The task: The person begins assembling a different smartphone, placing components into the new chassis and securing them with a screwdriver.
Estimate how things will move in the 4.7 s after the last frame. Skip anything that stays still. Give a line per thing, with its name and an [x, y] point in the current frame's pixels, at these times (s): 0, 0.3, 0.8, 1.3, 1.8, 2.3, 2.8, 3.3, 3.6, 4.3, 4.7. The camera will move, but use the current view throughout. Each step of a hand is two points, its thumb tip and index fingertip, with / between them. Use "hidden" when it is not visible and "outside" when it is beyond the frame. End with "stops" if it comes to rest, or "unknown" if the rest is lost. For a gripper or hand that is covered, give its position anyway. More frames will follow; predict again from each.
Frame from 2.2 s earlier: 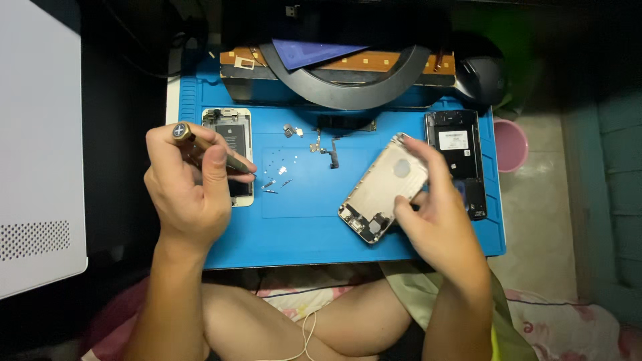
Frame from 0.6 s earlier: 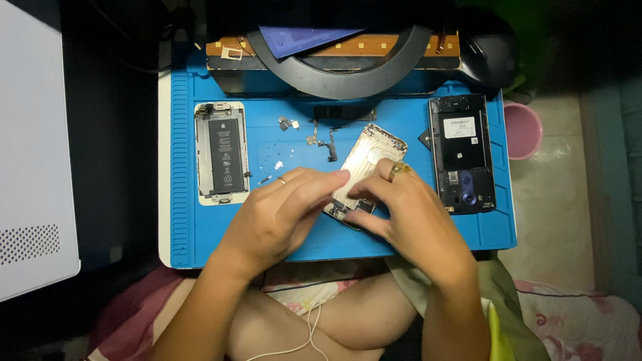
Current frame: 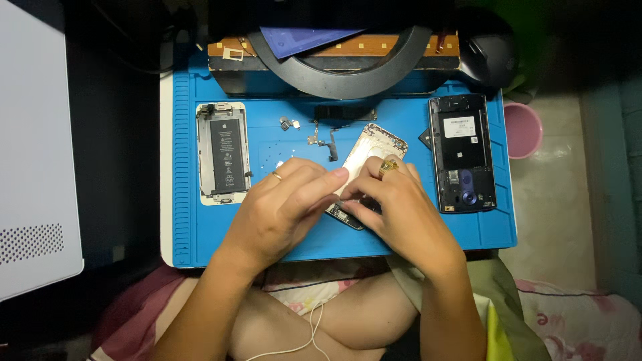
gold precision screwdriver: [329, 198] [328, 194] [325, 187] [323, 181] [287, 147] [264, 146] [328, 180] [339, 190] hidden hidden hidden
left hand: [332, 192]/[342, 174] [335, 193]/[340, 173] [327, 191]/[342, 169] [325, 191]/[327, 157] [297, 159]/[290, 146] [281, 154]/[272, 141] [333, 198]/[326, 159] [341, 204]/[341, 172] [344, 207]/[352, 181] [345, 204]/[363, 183] [352, 204]/[360, 175]
right hand: [341, 207]/[350, 203] [339, 206]/[348, 202] [338, 205]/[343, 203] [338, 205]/[343, 204] [339, 207]/[343, 203] [339, 207]/[343, 202] [350, 201]/[343, 202] [354, 197]/[350, 203] [357, 201]/[356, 201] [359, 193]/[354, 196] [359, 192]/[355, 194]

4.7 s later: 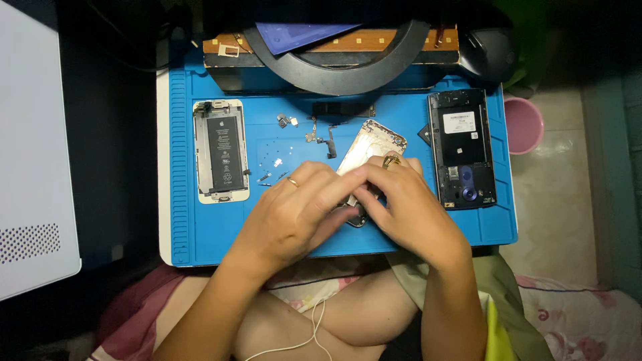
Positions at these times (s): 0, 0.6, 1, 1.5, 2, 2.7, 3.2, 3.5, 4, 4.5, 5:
gold precision screwdriver: hidden [273, 153] [282, 148] [259, 146] [271, 143] [259, 147] [309, 174] [314, 172] hidden hidden hidden
small rectangular metal component: [335, 200] [335, 200] [334, 192] [333, 183] [316, 160] [309, 158] stops
left hand: [351, 202]/[358, 173] [284, 163]/[275, 144] [292, 158]/[283, 144] [278, 146]/[268, 137] [285, 145]/[278, 136] [271, 150]/[260, 137] [321, 185]/[308, 144] [324, 187]/[314, 148] [329, 196]/[350, 183] [329, 191]/[344, 168] [327, 193]/[345, 169]
right hand: [358, 190]/[354, 192] [335, 208]/[344, 191] [336, 203]/[346, 199] [338, 182]/[345, 187] [321, 159]/[329, 165] [350, 155]/[352, 155] [358, 179]/[357, 180] [354, 177]/[354, 181] stops

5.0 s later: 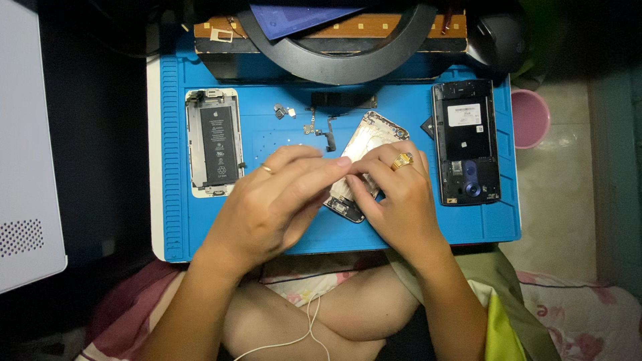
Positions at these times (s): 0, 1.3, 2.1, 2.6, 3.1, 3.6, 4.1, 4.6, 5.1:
gold precision screwdriver: hidden [268, 154] [321, 173] [324, 175] [327, 177] [330, 179] [287, 155] [266, 161] [317, 177]
left hand: [325, 189]/[344, 164] [286, 159]/[270, 146] [327, 190]/[324, 153] [336, 195]/[353, 179] [334, 194]/[353, 170] [332, 191]/[331, 155] [297, 168]/[287, 150] [288, 164]/[270, 152] [321, 192]/[318, 155]

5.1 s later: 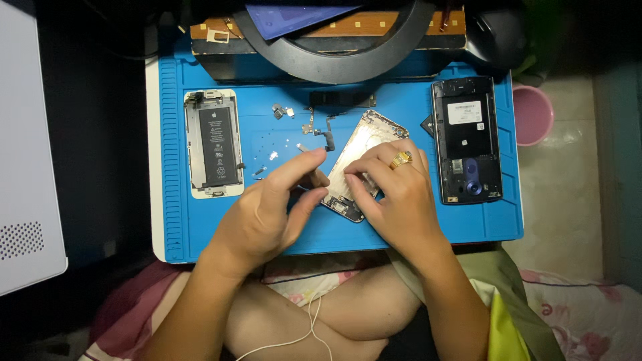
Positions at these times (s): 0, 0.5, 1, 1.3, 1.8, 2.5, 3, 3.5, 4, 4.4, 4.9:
gold precision screwdriver: [315, 176] [323, 179] hidden hidden hidden [274, 160] [269, 156] [311, 188] [320, 191] [315, 188] [299, 182]
left hand: [320, 191]/[316, 154] [327, 195]/[325, 161] [332, 200]/[347, 183] [330, 201]/[347, 180] [333, 200]/[342, 172] [289, 175]/[276, 156] [282, 167]/[266, 151] [325, 202]/[310, 185] [331, 205]/[319, 185] [326, 202]/[313, 182] [313, 193]/[297, 176]
right hand: [348, 173]/[350, 174] [349, 171]/[351, 174] [349, 173]/[351, 174] [347, 172]/[350, 175] [349, 172]/[351, 174] [348, 174]/[349, 177] [350, 172]/[351, 176] [357, 182]/[347, 183] [355, 181]/[345, 182] [347, 195]/[345, 197] [331, 201]/[340, 198]

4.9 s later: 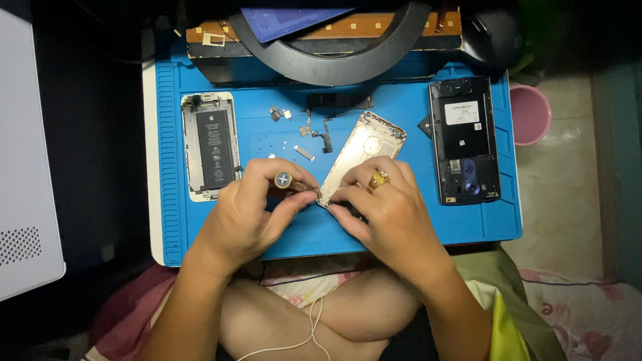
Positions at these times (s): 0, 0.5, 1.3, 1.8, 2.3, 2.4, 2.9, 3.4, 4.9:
gold precision screwdriver: [296, 185] [257, 169] [236, 162] [292, 171] [319, 181] [320, 183] hidden hidden [292, 164]
left hand: [310, 196]/[294, 178] [276, 175]/[253, 156] [257, 166]/[228, 147] [308, 192]/[285, 148] [328, 197]/[317, 162] [328, 197]/[318, 162] [335, 209]/[355, 191] [336, 202]/[354, 180] [301, 177]/[290, 157]
right hand: [328, 203]/[338, 200] [328, 197]/[341, 199] [293, 180]/[304, 180] [355, 231]/[357, 187] [352, 233]/[357, 191] [352, 231]/[357, 191] [352, 229]/[362, 190] [352, 229]/[357, 187] [351, 232]/[356, 191]

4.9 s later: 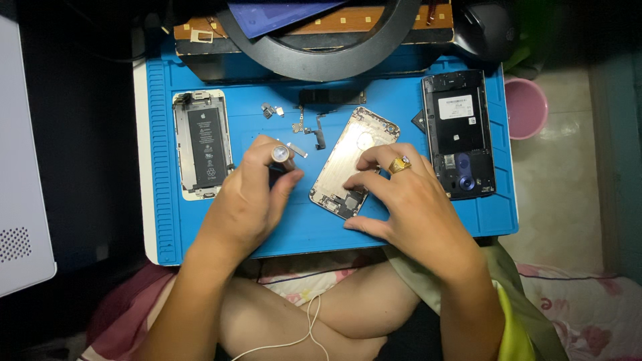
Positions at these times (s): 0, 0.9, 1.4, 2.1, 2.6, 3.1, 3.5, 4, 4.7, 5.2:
gold precision screwdriver: [285, 161] [322, 185] [331, 190] hidden hidden hidden hidden hidden hidden [338, 199]
left hand: [295, 175]/[283, 154] [325, 201]/[312, 161] [332, 206]/[328, 175] [335, 208]/[338, 188] [332, 213]/[340, 193] [332, 213]/[345, 196] [341, 216]/[352, 198] [336, 213]/[354, 199] [337, 207]/[359, 197] [338, 207]/[337, 184]

